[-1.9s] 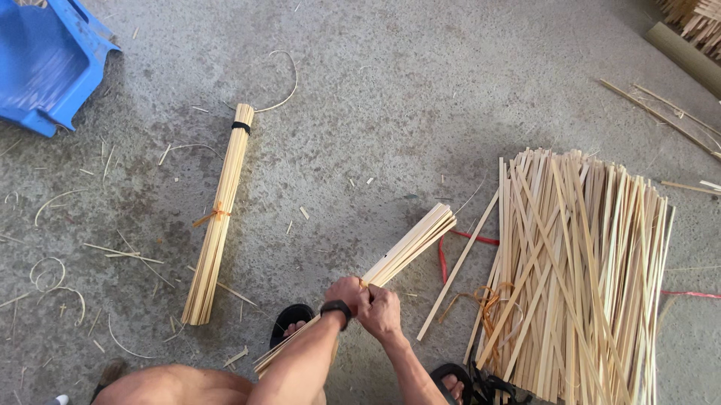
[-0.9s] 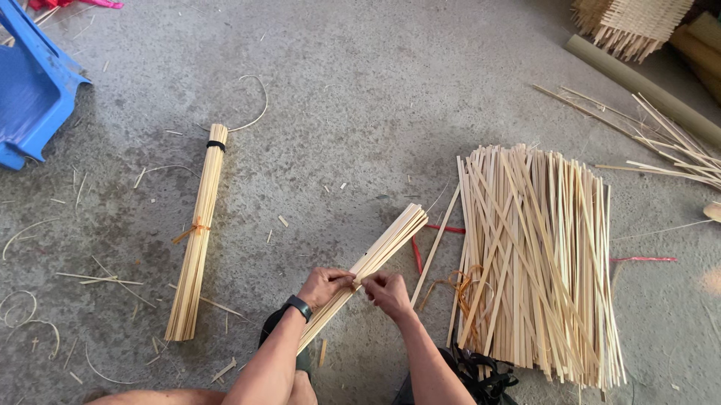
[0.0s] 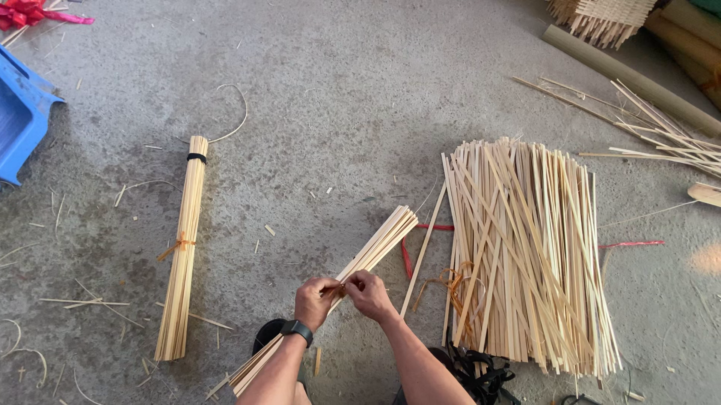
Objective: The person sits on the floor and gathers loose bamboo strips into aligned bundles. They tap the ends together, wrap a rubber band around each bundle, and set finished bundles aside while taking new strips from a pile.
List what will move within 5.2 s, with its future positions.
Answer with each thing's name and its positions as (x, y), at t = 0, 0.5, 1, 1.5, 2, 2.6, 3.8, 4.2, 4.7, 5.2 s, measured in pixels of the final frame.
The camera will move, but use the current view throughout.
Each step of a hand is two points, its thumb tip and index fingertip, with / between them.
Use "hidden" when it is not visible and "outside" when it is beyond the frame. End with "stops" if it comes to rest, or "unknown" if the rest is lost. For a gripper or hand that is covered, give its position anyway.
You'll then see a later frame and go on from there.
bundle of bamboo strips: (336, 289) (329, 290) (330, 293) (335, 291) (343, 291) (339, 295) (333, 295) (334, 293) (352, 254) (346, 242)
orange string: (339, 289) (328, 284) (332, 291) (339, 282) (348, 287) (348, 298) (335, 292) (337, 290) (340, 260) hidden
left hand: (341, 285)/(340, 280) (318, 267)/(321, 266) (312, 258)/(312, 262) (339, 284)/(343, 276) (351, 290)/(349, 285) (348, 297)/(344, 290) (328, 284)/(320, 279) (335, 314)/(325, 297) (370, 264)/(365, 248) (364, 254)/(364, 233)
right hand: (349, 286)/(349, 289) (343, 289)/(344, 296) (341, 277)/(339, 294) (336, 286)/(335, 292) (351, 277)/(352, 283) (352, 297)/(353, 292) (347, 291)/(349, 289) (384, 259)/(387, 261) (367, 230)/(373, 206) (320, 237)/(327, 219)

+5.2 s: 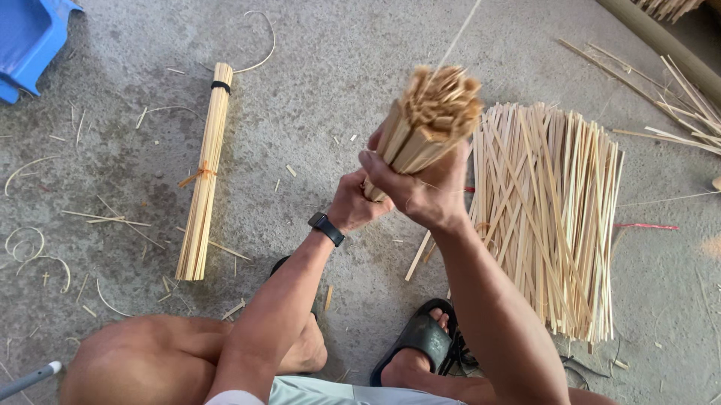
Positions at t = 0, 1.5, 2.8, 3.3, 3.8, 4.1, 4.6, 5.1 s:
bundle of bamboo strips: (383, 180) (384, 160) (313, 244) (324, 266) (321, 273) (319, 250) (322, 270) (312, 260)
black rubber strip: hidden hidden (407, 211) (414, 233) (420, 253) (412, 220) (419, 249) (407, 237)
orange string: hidden hidden (296, 246) (311, 263) (304, 271) (304, 251) (306, 270) (296, 260)
left hand: (392, 198)/(393, 179) (425, 137)/(416, 134) (403, 206)/(391, 196) (420, 258)/(411, 247) (415, 270)/(406, 260) (413, 228)/(403, 216) (417, 266)/(409, 251) (416, 258)/(407, 236)
right hand: (371, 162)/(380, 145) (444, 290)/(450, 286) (424, 234)/(419, 232) (434, 242)/(439, 248) (427, 235)/(428, 232) (434, 284)/(437, 285) (418, 223)/(422, 227) (435, 225)/(433, 233)

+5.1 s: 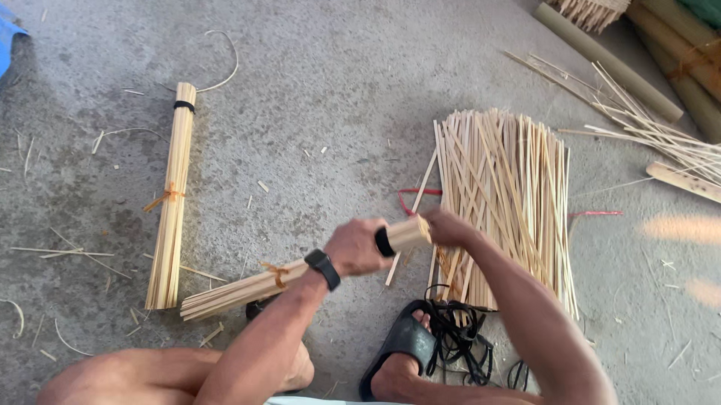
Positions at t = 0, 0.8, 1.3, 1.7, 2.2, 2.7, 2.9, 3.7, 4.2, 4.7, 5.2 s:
bundle of bamboo strips: (293, 271) (279, 247) (278, 245) (278, 239) (280, 237) (296, 275) (300, 266) (301, 260) (299, 261) (296, 255) (358, 187)
black rubber strip: (384, 241) (369, 203) (371, 201) (369, 197) (366, 198) (395, 254) (394, 249) (391, 230) (393, 233) (385, 226) (482, 116)
orange string: (276, 273) (265, 252) (264, 250) (266, 244) (268, 242) (282, 276) (290, 268) (287, 264) (287, 264) (283, 259) (342, 194)
left hand: (394, 260)/(384, 239) (381, 213)/(363, 176) (374, 215)/(365, 182) (380, 208)/(368, 173) (380, 203)/(372, 173) (398, 271)/(386, 236) (402, 259)/(393, 223) (399, 244)/(387, 217) (392, 236)/(387, 218) (388, 223)/(388, 213) (335, 228)/(335, 205)
right hand: (410, 227)/(409, 235) (428, 290)/(427, 292) (418, 257)/(422, 270) (396, 271)/(407, 277) (390, 332)/(413, 340) (403, 217)/(410, 224) (405, 248)/(398, 252) (395, 253)/(404, 263) (403, 248)/(408, 253) (376, 259)/(384, 254) (428, 147)/(414, 132)

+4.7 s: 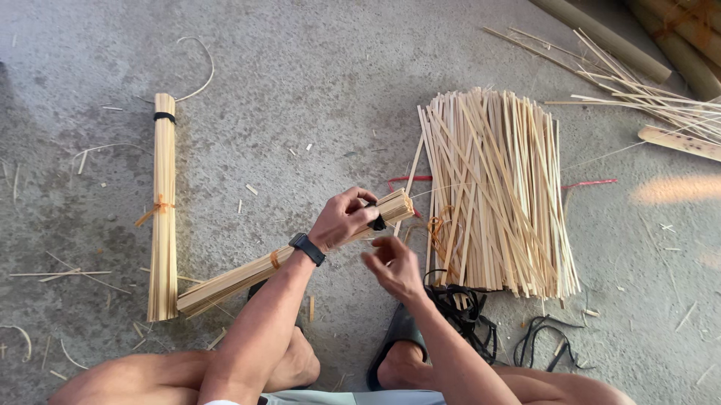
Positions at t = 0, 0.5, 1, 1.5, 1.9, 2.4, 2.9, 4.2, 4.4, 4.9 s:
bundle of bamboo strips: (287, 255) (342, 182) (324, 176) (318, 183) (321, 145) (314, 110) (300, 124) (201, 194) stops
black rubber strip: (376, 217) (462, 97) (342, 154) (343, 160) hidden hidden hidden (208, 110) stops
orange string: (275, 260) (327, 190) (324, 175) (321, 161) (319, 150) (313, 112) (300, 128) (204, 190) stops
left hand: (374, 214)/(375, 204) (324, 225)/(323, 201) (338, 187)/(333, 168) (333, 191)/(327, 173) (337, 177)/(330, 165) (339, 176)/(337, 169) (323, 193)/(315, 187) (290, 224)/(272, 192) (295, 232)/(282, 200) (301, 225)/(286, 199)
right hand: (367, 251)/(376, 245) (399, 135)/(386, 120) (287, 143)/(294, 131) (288, 145)/(292, 138) (307, 181)/(336, 127) (318, 242)/(317, 234) (316, 252)/(320, 243) (535, 217)/(573, 216) (526, 221)/(570, 221) (526, 220)/(544, 228)

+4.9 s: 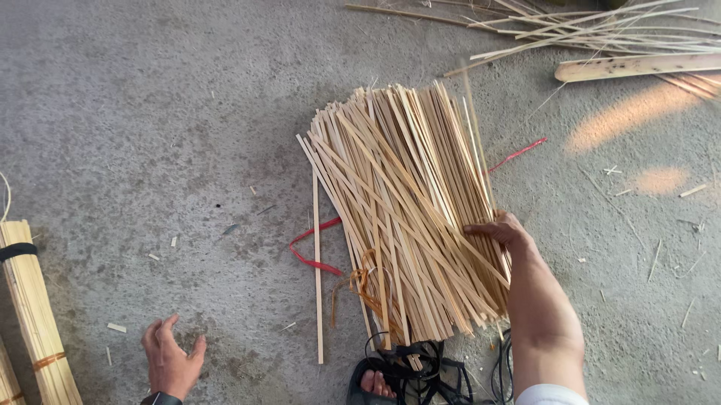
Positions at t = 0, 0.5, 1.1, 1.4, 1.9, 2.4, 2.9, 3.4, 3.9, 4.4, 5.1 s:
bundle of bamboo strips: (473, 202) (480, 198) (405, 218) (328, 257) (256, 267) (172, 339) (188, 308) (213, 312) (266, 304) (293, 301) (227, 292)
left hand: (203, 337)/(172, 314) (246, 309)/(231, 289) (420, 250)/(403, 216) (341, 245)/(337, 233) (276, 282)/(276, 255) (235, 333)/(193, 283) (211, 305)/(205, 285) (254, 355)/(252, 332) (292, 391)/(278, 355) (306, 378)/(296, 354) (257, 336)/(252, 330)
right hand: (462, 228)/(486, 224) (476, 215)/(497, 210) (443, 261)/(452, 244) (375, 321)/(396, 255) (304, 382)/(307, 312) outside/(5, 398) (103, 387)/(100, 351) (128, 352)/(161, 293) (222, 322)/(231, 303) (252, 306)/(265, 284) (323, 270)/(331, 266)

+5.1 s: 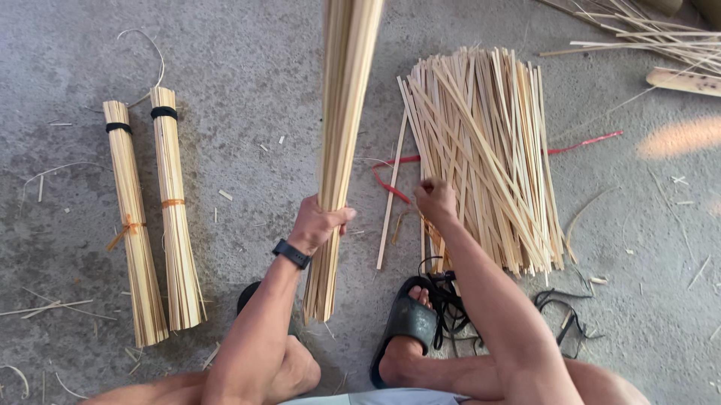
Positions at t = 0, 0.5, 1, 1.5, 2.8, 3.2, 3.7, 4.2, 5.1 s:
bundle of bamboo strips: (336, 174) (335, 183) (381, 194) (373, 189) (344, 191) (325, 210) (322, 225) (321, 232) (319, 234)
orange string: (428, 219) (410, 200) (338, 226) (355, 221) (330, 207) (315, 221) (317, 233) (317, 241) (314, 233)
left hand: (354, 213)/(347, 210) (350, 226)/(345, 219) (370, 245)/(372, 214) (362, 242)/(356, 223) (331, 230)/(331, 211) (322, 241)/(319, 231) (326, 256)/(316, 234) (322, 249)/(306, 243) (316, 238)/(316, 229)
right hand: (408, 184)/(412, 185) (406, 191)/(411, 190) (366, 227)/(362, 215) (370, 230)/(363, 230) (362, 204)/(368, 197) (327, 232)/(330, 231) (319, 237)/(317, 224) (322, 236)/(330, 249) (319, 231)/(325, 242)

